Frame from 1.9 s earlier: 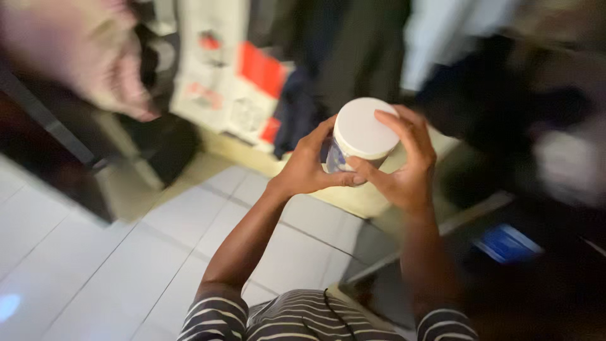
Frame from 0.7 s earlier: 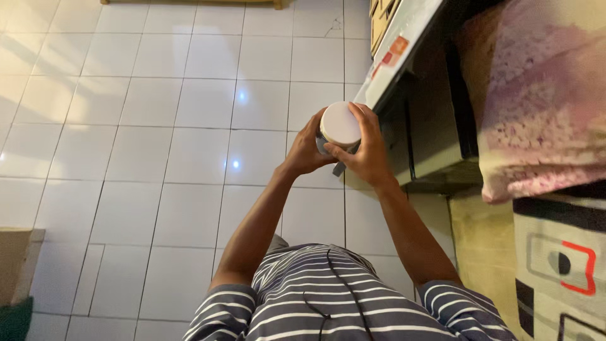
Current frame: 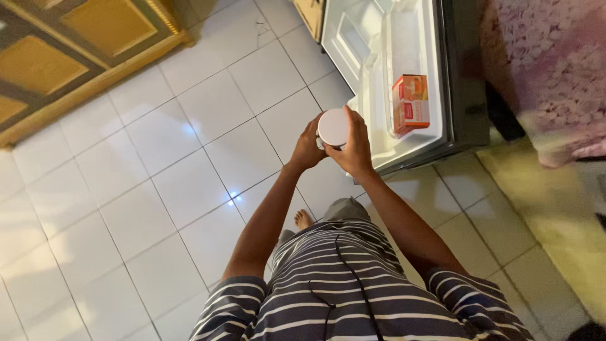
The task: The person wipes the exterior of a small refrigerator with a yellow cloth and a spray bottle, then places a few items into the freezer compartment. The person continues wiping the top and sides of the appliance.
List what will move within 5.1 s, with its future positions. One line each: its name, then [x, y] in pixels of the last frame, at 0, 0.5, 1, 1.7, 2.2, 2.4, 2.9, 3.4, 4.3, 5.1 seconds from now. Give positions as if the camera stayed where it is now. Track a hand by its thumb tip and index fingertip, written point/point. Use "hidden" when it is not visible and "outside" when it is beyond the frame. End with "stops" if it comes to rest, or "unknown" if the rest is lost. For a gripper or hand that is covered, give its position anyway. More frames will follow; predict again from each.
white-lidded plastic jar: [333, 130] [344, 81] [373, 89] [401, 144] [390, 136] [390, 136] hidden hidden hidden hidden
left hand: [337, 151]/[326, 113] [336, 105]/[342, 91] [360, 112]/[374, 105] [357, 142]/[378, 140] [354, 172]/[358, 178] [363, 195]/[366, 203] [431, 276]/[426, 284] outside outside outside
right hand: [326, 146]/[348, 108] [342, 111]/[363, 81] [359, 120]/[385, 112] [383, 145]/[406, 159] [369, 173]/[381, 176] [378, 201]/[385, 203] [418, 299]/[425, 305] outside outside outside

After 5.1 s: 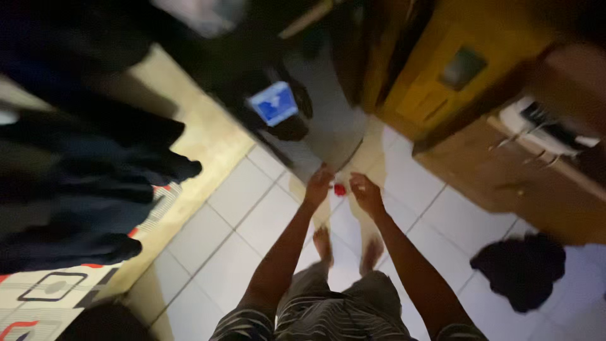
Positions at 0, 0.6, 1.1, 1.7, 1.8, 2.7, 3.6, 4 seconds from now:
red artificial flower: [340, 190] [340, 190] [349, 149] [387, 93] [395, 51] outside hidden hidden
translucent plastic bag with contents: [204, 13] [204, 13] [204, 13] [204, 13] [204, 13] [204, 13] [202, 235] outside
left hand: [332, 171]/[331, 160] [331, 146]/[329, 146] [345, 146]/[340, 145] [382, 120]/[380, 105] [375, 108]/[372, 90] [332, 85]/[308, 38] [230, 306]/[207, 272] outside
right hand: [351, 183]/[352, 175] [342, 148]/[340, 138] [355, 143]/[357, 134] [402, 114]/[403, 104] [407, 81]/[409, 68] outside [209, 208]/[169, 193] outside

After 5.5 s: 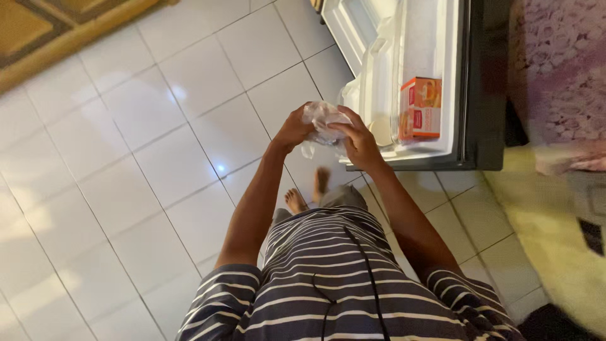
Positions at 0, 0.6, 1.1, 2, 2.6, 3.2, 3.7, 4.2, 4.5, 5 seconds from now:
small black refrigerator door: [431, 85] [431, 85] [431, 85] [431, 85] [431, 85] [431, 85] [431, 85] [431, 85] [431, 85] [454, 78]
translucent plastic bag with contents: [325, 126] [346, 44] [383, 59] [395, 59] [392, 37] [387, 36] [385, 47] [393, 36] outside outside
left hand: [319, 125]/[322, 108] [344, 51]/[352, 51] [364, 68]/[375, 68] [379, 80]/[384, 81] [394, 42]/[403, 45] [373, 62]/[386, 52] [373, 75]/[377, 77] [367, 65]/[374, 66] [376, 54]/[383, 56] [410, 14]/[425, 6]
right hand: [344, 139]/[329, 125] [344, 73]/[349, 52] [378, 94]/[392, 88] [383, 124]/[403, 124] [384, 90]/[401, 93] [408, 97]/[408, 90] [379, 99]/[383, 104] [391, 91]/[410, 109] [376, 88]/[393, 96] [502, 105]/[541, 109]

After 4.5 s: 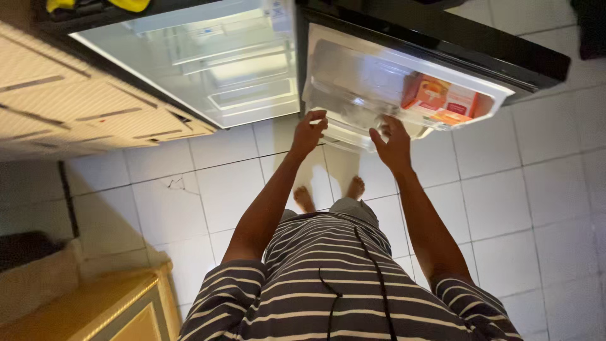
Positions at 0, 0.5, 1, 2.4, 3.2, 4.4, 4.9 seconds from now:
small black refrigerator door: [417, 76] [400, 64] [346, 84] [234, 92] [263, 77] stops
yellow cloth: [99, 5] [99, 5] [99, 5] [99, 5] outside outside outside
small white spray bottle: hidden hidden outside outside outside outside [73, 4]
left hand: [326, 121]/[325, 113] [349, 92]/[348, 77] [378, 110]/[377, 83] [218, 119]/[200, 93] [190, 70]/[164, 45] outside [136, 27]/outside
right hand: [373, 132]/[385, 118] [490, 41]/[517, 12] [405, 113]/[423, 84] [226, 124]/[211, 113] [191, 18]/outside [261, 31]/[246, 14] [259, 4]/outside

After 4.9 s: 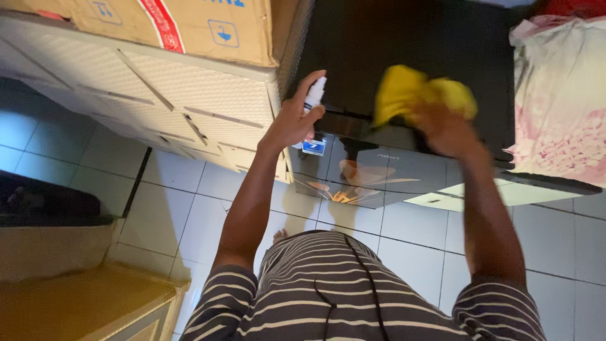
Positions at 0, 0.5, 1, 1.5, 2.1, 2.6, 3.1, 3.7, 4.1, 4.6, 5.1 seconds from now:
yellow cloth: [423, 97] [476, 103] [502, 110] [504, 109] [353, 109] [502, 144] [400, 121] [436, 138] [502, 143] [491, 119] [485, 47]
small white spray bottle: [312, 99] [339, 98] [361, 97] [393, 142] [348, 137] [339, 137] [259, 125] [307, 126] [429, 120] [406, 25] outside
left hand: [324, 111]/[323, 72] [344, 111]/[346, 74] [352, 110]/[367, 74] [386, 155]/[400, 128] [348, 166]/[354, 116] [345, 164]/[352, 123] [289, 159]/[276, 108] [324, 161]/[325, 111] [422, 153]/[438, 107] [404, 60]/[403, 14] [408, 27]/outside
right hand: [413, 121]/[407, 104] [447, 123]/[450, 107] [459, 132]/[463, 118] [471, 127]/[473, 113] [340, 157]/[338, 136] [450, 153]/[457, 149] [365, 153]/[376, 133] [416, 160]/[421, 150] [466, 167]/[473, 147] [452, 149]/[450, 126] [436, 83]/[428, 60]

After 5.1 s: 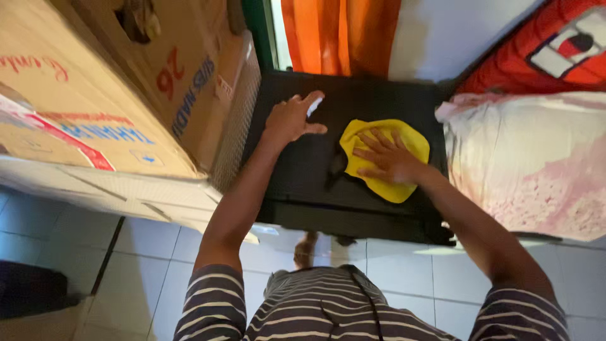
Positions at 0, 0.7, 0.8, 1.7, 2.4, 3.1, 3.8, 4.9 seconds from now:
yellow cloth: [385, 156] [392, 131] [393, 127] [386, 141] [336, 115] [324, 97] [404, 222] [416, 245]
small white spray bottle: [312, 106] [315, 81] [318, 76] [305, 94] [256, 162] [252, 180] [321, 221] [341, 241]
left hand: [324, 133]/[321, 95] [335, 97]/[320, 69] [335, 99]/[321, 68] [323, 117]/[310, 80] [289, 179]/[254, 132] [270, 178]/[261, 172] [340, 215]/[332, 208] [356, 250]/[348, 222]
right hand: [361, 177]/[354, 153] [366, 151]/[356, 126] [367, 150]/[356, 125] [379, 169]/[362, 145] [327, 138]/[314, 119] [295, 117]/[291, 94] [400, 248]/[381, 229] [376, 260]/[376, 243]

